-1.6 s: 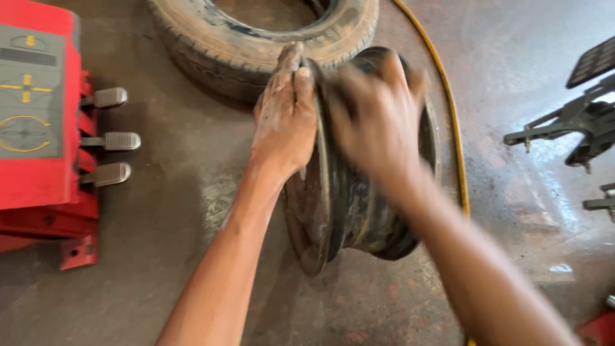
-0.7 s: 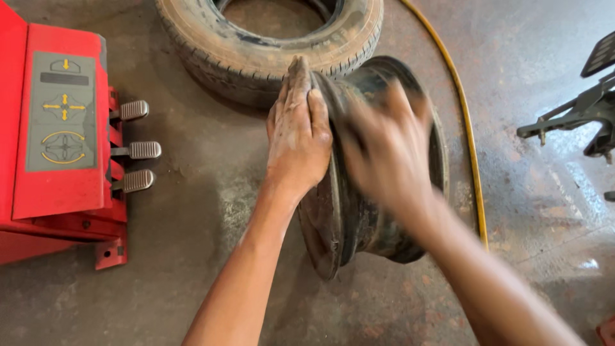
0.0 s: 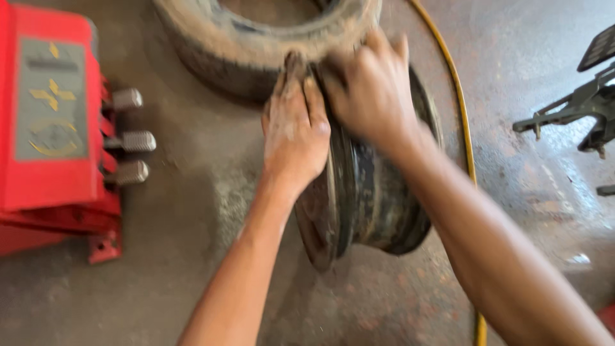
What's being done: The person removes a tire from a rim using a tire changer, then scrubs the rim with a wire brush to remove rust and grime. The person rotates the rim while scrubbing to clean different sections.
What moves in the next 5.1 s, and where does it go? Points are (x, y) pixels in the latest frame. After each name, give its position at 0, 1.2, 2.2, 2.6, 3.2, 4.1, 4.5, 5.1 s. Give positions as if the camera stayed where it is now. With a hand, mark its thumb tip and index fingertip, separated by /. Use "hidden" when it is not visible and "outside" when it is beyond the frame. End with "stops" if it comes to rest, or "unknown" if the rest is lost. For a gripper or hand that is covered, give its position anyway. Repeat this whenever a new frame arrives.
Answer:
folded piece of sandpaper: (332, 73) (334, 104) (339, 83) (332, 76) (354, 154) (350, 106) (354, 116) (358, 156)
left hand: (312, 86)/(297, 58) (313, 94)/(298, 64) (315, 98)/(301, 69) (316, 101)/(304, 71) (321, 102)/(307, 69) (322, 87)/(311, 59) (317, 85)/(306, 58) (322, 103)/(311, 73)
right hand: (328, 88)/(330, 81) (328, 100)/(330, 86) (330, 95)/(335, 88) (336, 85)/(340, 88) (354, 137)/(351, 131) (352, 120)/(350, 106) (349, 113)/(348, 101) (356, 139)/(354, 130)

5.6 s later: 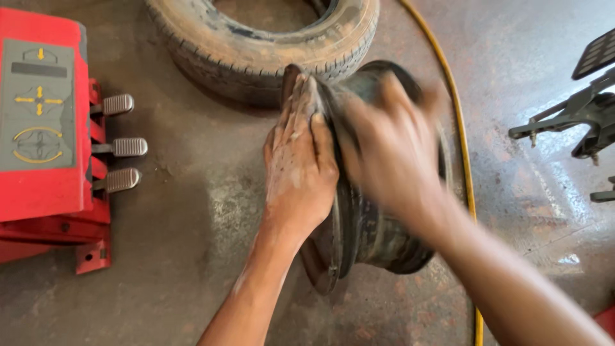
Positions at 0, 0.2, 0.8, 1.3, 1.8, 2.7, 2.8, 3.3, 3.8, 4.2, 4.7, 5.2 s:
folded piece of sandpaper: (346, 127) (340, 98) (356, 172) (328, 76) (348, 138) (349, 158) (326, 80) (410, 138) (358, 112) (345, 94) (341, 89) (360, 167)
left hand: (317, 117)/(305, 80) (323, 114)/(311, 80) (317, 100)/(306, 70) (314, 98)/(303, 69) (318, 110)/(304, 77) (307, 105)/(296, 72) (307, 105)/(296, 73) (316, 96)/(305, 64) (319, 99)/(308, 66) (319, 104)/(307, 67) (317, 97)/(309, 68) (316, 99)/(306, 69)
right hand: (340, 127)/(343, 120) (338, 111)/(342, 101) (347, 155)/(348, 141) (346, 97)/(341, 86) (340, 133)/(338, 118) (338, 138)/(335, 132) (325, 93)/(323, 85) (403, 121)/(404, 110) (349, 118)/(352, 109) (341, 98)/(341, 92) (344, 113)/(343, 107) (346, 143)/(347, 136)

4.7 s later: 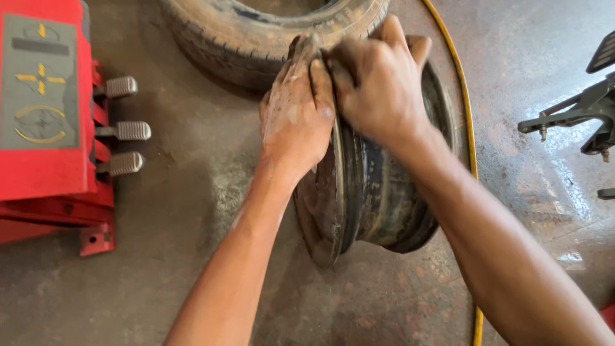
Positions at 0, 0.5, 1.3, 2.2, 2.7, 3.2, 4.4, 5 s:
black steel wheel rim: (373, 154) (372, 157) (380, 158) (376, 178) (379, 186) (374, 190) (376, 186) (377, 184)
folded piece of sandpaper: (340, 65) (357, 145) (361, 135) (332, 72) (364, 160) (357, 133) (357, 124) (351, 126)
left hand: (316, 74)/(309, 44) (314, 75)/(306, 45) (328, 106)/(314, 68) (331, 118)/(312, 82) (330, 136)/(314, 92) (327, 145)/(310, 98) (330, 136)/(317, 91) (325, 119)/(313, 80)
right hand: (343, 90)/(342, 85) (343, 121)/(345, 114) (357, 118)/(356, 115) (333, 86)/(337, 77) (351, 143)/(353, 134) (339, 122)/(344, 116) (346, 124)/(351, 118) (345, 115)/(349, 111)

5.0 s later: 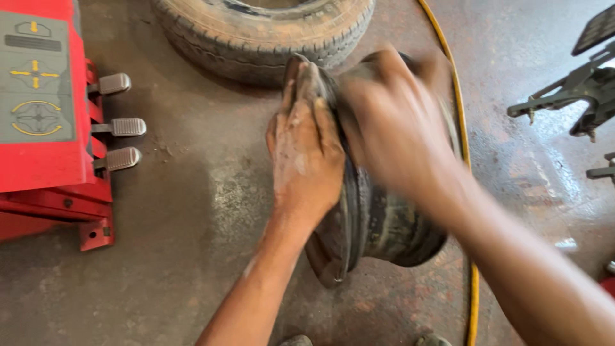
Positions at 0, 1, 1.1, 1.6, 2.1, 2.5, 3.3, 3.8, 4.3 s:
black steel wheel rim: (373, 167) (373, 159) (377, 153) (376, 145) (380, 154) (386, 160) (370, 155) (372, 161) (381, 152)
folded piece of sandpaper: (346, 111) (338, 59) (340, 57) (467, 173) (431, 159) (379, 157) (338, 58) (329, 58) (364, 123)
left hand: (320, 103)/(307, 65) (318, 69)/(306, 40) (317, 64)/(301, 40) (346, 214)/(312, 193) (348, 199)/(339, 200) (321, 78)/(288, 47) (307, 55)/(291, 33) (312, 75)/(292, 44) (319, 87)/(299, 50)
right hand: (340, 99)/(344, 96) (337, 75)/(343, 71) (337, 74)/(339, 64) (474, 175)/(476, 159) (457, 181)/(444, 158) (361, 153)/(370, 135) (335, 73)/(344, 62) (329, 69)/(336, 54) (352, 108)/(359, 95)

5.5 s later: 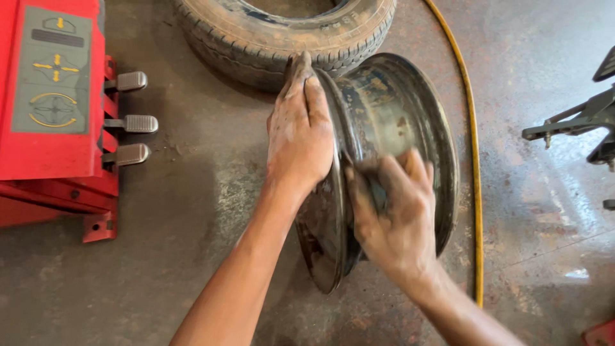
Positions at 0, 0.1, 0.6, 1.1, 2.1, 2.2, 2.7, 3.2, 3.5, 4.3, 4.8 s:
black steel wheel rim: (375, 169) (375, 169) (375, 171) (372, 165) (375, 167) (375, 167) (374, 161) (368, 151) stops
folded piece of sandpaper: (367, 183) (361, 132) (332, 53) (347, 83) (364, 113) (335, 59) (353, 98) (363, 182) (354, 108) (366, 173) (361, 193)
left hand: (315, 78)/(305, 53) (313, 83)/(304, 59) (318, 87)/(307, 63) (312, 70)/(299, 52) (319, 83)/(306, 55) (319, 83)/(307, 59) (312, 59)/(307, 56) (302, 44)/(292, 28) (306, 49)/(295, 38) (315, 57)/(305, 36) (315, 49)/(304, 33)
right hand: (355, 158)/(363, 142) (345, 126)/(356, 109) (321, 62)/(329, 54) (336, 92)/(337, 81) (348, 113)/(349, 102) (332, 69)/(334, 57) (342, 96)/(346, 92) (348, 154)/(357, 136) (344, 103)/(350, 90) (354, 141)/(365, 120) (347, 165)/(355, 141)

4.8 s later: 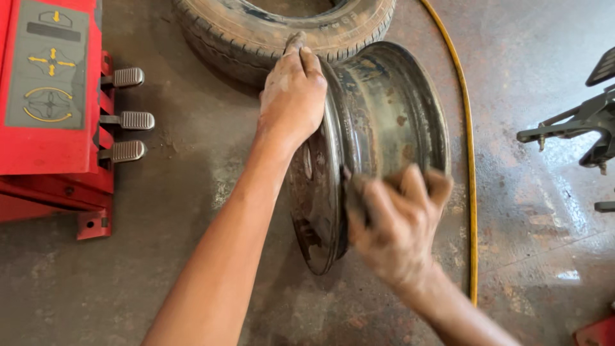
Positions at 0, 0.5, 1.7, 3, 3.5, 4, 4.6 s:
black steel wheel rim: (369, 154) (364, 152) (375, 171) (372, 172) (371, 172) (366, 170) (351, 172)
folded piece of sandpaper: (356, 194) (355, 125) (381, 145) (359, 111) (359, 134) (343, 89) (316, 76)
left hand: (310, 52)/(299, 37) (309, 43)/(297, 33) (313, 80)/(292, 74) (309, 68)/(293, 51) (306, 75)/(290, 58) (303, 80)/(289, 55) (276, 66)/(265, 52)
right hand: (341, 166)/(349, 143) (349, 124)/(365, 90) (355, 135)/(362, 131) (345, 119)/(352, 118) (339, 120)/(352, 104) (331, 109)/(343, 86) (305, 76)/(303, 61)

